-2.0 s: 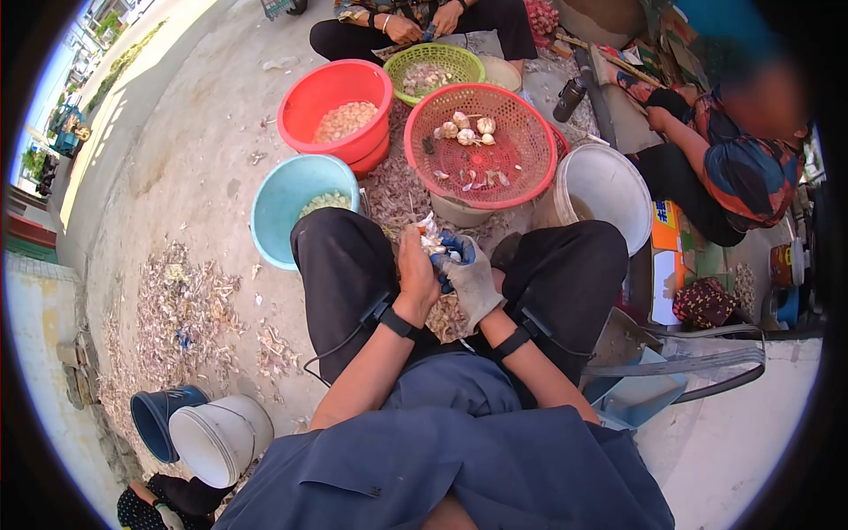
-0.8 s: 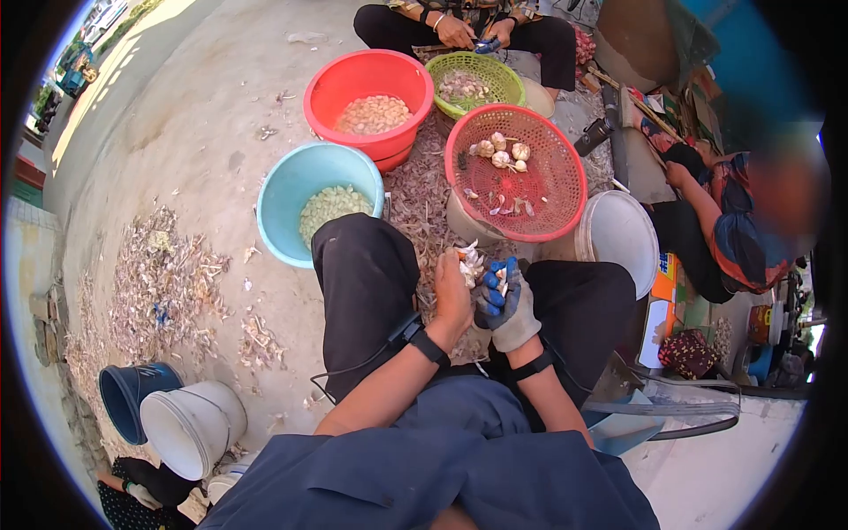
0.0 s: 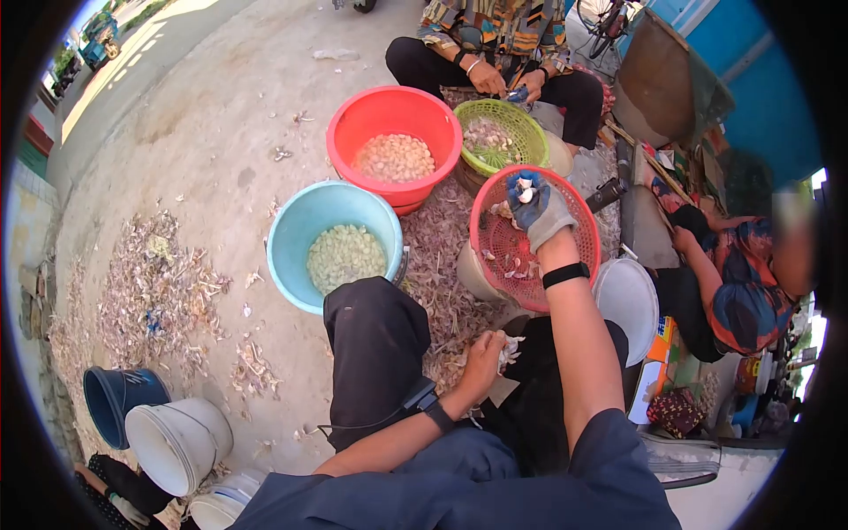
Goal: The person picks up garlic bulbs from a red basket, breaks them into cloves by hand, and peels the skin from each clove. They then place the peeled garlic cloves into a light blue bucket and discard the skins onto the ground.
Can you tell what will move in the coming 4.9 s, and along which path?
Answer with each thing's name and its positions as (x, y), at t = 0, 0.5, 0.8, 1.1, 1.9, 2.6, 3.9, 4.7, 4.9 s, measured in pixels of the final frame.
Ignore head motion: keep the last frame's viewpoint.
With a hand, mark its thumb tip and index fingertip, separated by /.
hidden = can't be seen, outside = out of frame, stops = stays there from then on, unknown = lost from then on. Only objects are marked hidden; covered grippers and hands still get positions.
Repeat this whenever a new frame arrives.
partly broken garlic bulb: (507, 351) (517, 350) (509, 338) (516, 345) (480, 356) (473, 374) (458, 369) (462, 356) (460, 359)
left hand: (499, 333)/(507, 344) (512, 333)/(515, 344) (500, 323)/(508, 331) (510, 335)/(515, 334) (471, 344)/(473, 347) (479, 364)/(476, 370) (458, 360)/(456, 366) (452, 343)/(457, 349) (447, 346)/(454, 354)
right hand: (538, 170)/(526, 168) (556, 187)/(543, 182) (572, 323)/(566, 310) (525, 370)/(520, 358) (489, 365)/(485, 354) (481, 378)/(478, 370) (470, 361)/(463, 362) (485, 347)/(478, 342) (479, 347)/(470, 342)

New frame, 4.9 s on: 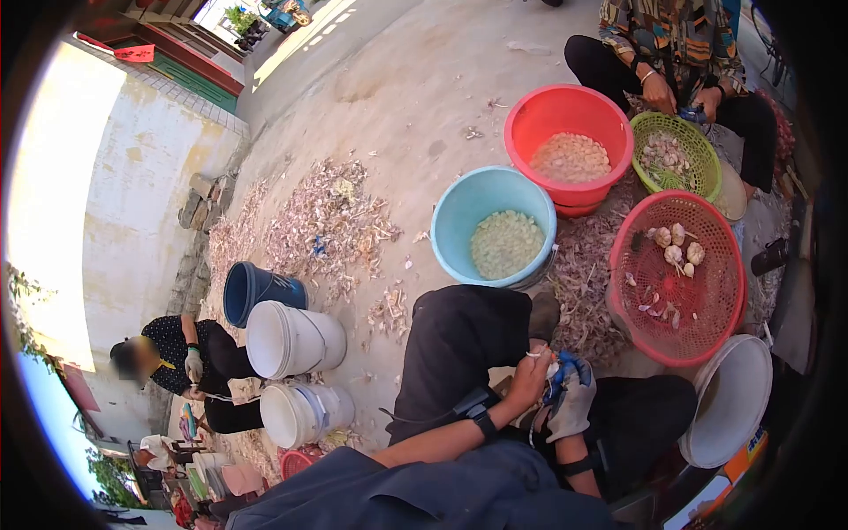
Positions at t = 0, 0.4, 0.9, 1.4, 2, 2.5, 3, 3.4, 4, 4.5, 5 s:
partly broken garlic bulb: (551, 367) (526, 364) (518, 372) (505, 380) (510, 384) (505, 390) (509, 387) (524, 384) stops
left hand: (547, 350)/(551, 362) (531, 355)/(531, 364) (523, 361)/(522, 364) (504, 365)/(508, 381) (512, 368)/(518, 380) (504, 373)/(511, 387) (511, 373)/(513, 388) (526, 380)/(533, 370) (522, 376)/(526, 372) (515, 372)/(523, 373) (521, 376)/(528, 375)
right hand: (571, 363)/(567, 355) (541, 365)/(537, 361) (519, 383)/(517, 375) (498, 393)/(503, 376) (500, 401)/(503, 387) (495, 407)/(498, 393) (499, 408)/(503, 394) (510, 402)/(512, 387) (503, 396)/(506, 385) (505, 392)/(507, 384) (512, 391)/(506, 385)

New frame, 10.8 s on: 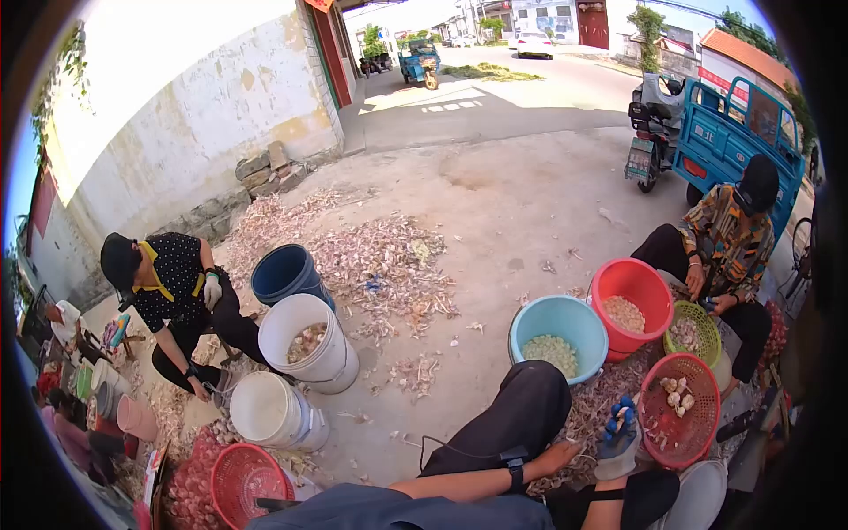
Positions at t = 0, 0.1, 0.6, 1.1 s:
partly broken garlic bulb: (575, 450) (574, 449) (570, 445) (568, 435)
left hand: (580, 444)/(572, 451) (580, 445)/(572, 452) (578, 444)/(571, 450) (573, 429)/(572, 431)
right hand: (632, 410)/(627, 401) (626, 414)/(623, 405) (633, 418)/(632, 406) (601, 432)/(598, 430)

